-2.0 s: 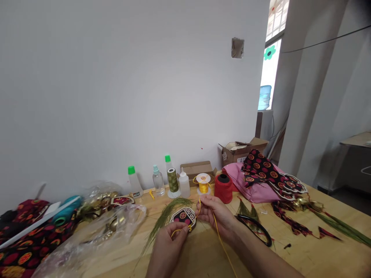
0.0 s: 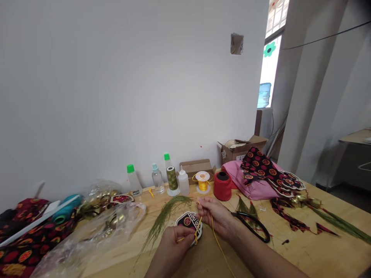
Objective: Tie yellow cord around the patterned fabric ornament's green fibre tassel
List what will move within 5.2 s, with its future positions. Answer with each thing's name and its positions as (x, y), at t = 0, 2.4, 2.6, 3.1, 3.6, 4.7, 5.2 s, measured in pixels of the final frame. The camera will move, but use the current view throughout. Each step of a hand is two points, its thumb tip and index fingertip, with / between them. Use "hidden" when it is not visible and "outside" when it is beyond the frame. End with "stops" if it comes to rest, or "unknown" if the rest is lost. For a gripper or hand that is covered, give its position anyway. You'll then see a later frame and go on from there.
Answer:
patterned fabric ornament with green tassel: (188, 225) hidden hidden hidden (181, 215) stops
yellow cord: (211, 222) hidden hidden (188, 227) (187, 227) (189, 226) (190, 221)

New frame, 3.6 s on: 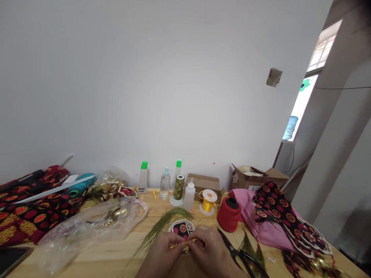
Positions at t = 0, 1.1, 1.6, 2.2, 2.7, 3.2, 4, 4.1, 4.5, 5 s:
yellow cord: (186, 246) (188, 246) (190, 241) (192, 238) (186, 235) (185, 238) (185, 240) (185, 240) (188, 248) (189, 249)
left hand: (186, 242)/(191, 251) (188, 242)/(190, 259) (190, 240)/(193, 245) (187, 242)/(191, 250) (188, 243)/(191, 252) (187, 239)/(186, 243) (191, 245)/(188, 248) (191, 245)/(188, 247) (189, 243)/(184, 246) (191, 243)/(189, 251)
right hand: (191, 241)/(187, 243) (193, 240)/(188, 245) (195, 235)/(191, 240) (195, 244)/(184, 236) (189, 248)/(181, 248) (191, 244)/(186, 246) (184, 243)/(183, 244) (185, 243)/(185, 245) (219, 231)/(217, 235) (192, 254)/(192, 246)

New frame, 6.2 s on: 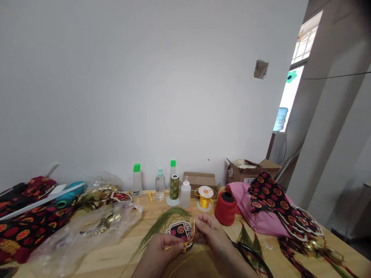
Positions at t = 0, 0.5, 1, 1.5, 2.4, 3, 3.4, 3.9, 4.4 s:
patterned fabric ornament with green tassel: (180, 232) (182, 235) (182, 233) (184, 233) (186, 238) (186, 240) (186, 240) (193, 250) (194, 252)
yellow cord: (191, 239) (195, 235) (193, 237) (193, 238) (194, 241) (192, 244) (194, 244) (198, 257) (200, 260)
left hand: (187, 242)/(190, 248) (188, 245)/(189, 254) (188, 246)/(190, 251) (192, 250)/(196, 245) (191, 246)/(198, 244) (188, 244)/(189, 258) (193, 250)/(195, 258) (198, 265)/outside (197, 261)/(183, 276)

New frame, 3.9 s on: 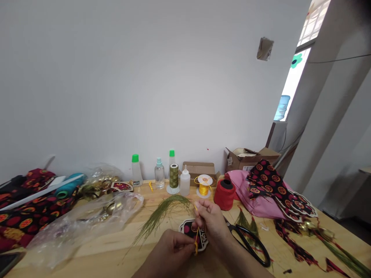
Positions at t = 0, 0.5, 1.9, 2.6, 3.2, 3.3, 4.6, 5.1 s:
patterned fabric ornament with green tassel: (192, 232) (193, 235) (188, 224) (187, 221) (186, 218) stops
yellow cord: (197, 239) (198, 242) (186, 237) (187, 233) (184, 229) (182, 229) (180, 224) (184, 226)
left hand: (197, 246)/(190, 269) (196, 242)/(183, 256) (189, 235)/(193, 244) unknown
right hand: (194, 203)/(196, 210) (195, 203)/(196, 209) (192, 228)/(190, 224) (194, 229)/(189, 235) (187, 232)/(176, 229) (185, 233)/(177, 231) (183, 227)/(183, 239) (186, 229)/(186, 232)

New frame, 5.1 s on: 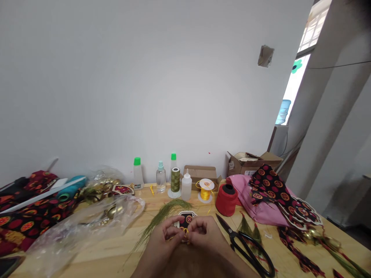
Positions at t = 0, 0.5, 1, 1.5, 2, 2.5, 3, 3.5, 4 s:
patterned fabric ornament with green tassel: (187, 222) (187, 225) (186, 224) (189, 223) (187, 221) (187, 227) (190, 230) stops
yellow cord: (185, 232) (190, 241) (193, 234) (193, 230) (194, 230) (194, 223) (194, 227) (195, 232) (195, 233)
left hand: (186, 232)/(185, 219) (188, 232)/(187, 225) (187, 235)/(189, 240) (188, 233)/(191, 235) (190, 231)/(194, 234) (187, 230)/(191, 226) (193, 233)/(199, 223) (194, 235)/(199, 227) (194, 240)/(197, 242)
right hand: (188, 235)/(188, 239) (205, 240)/(202, 241) (200, 232)/(195, 236) (201, 220)/(200, 223) (193, 231)/(186, 233) (193, 223)/(189, 230) (197, 216)/(193, 224) (197, 214)/(201, 225) (198, 219)/(201, 226)

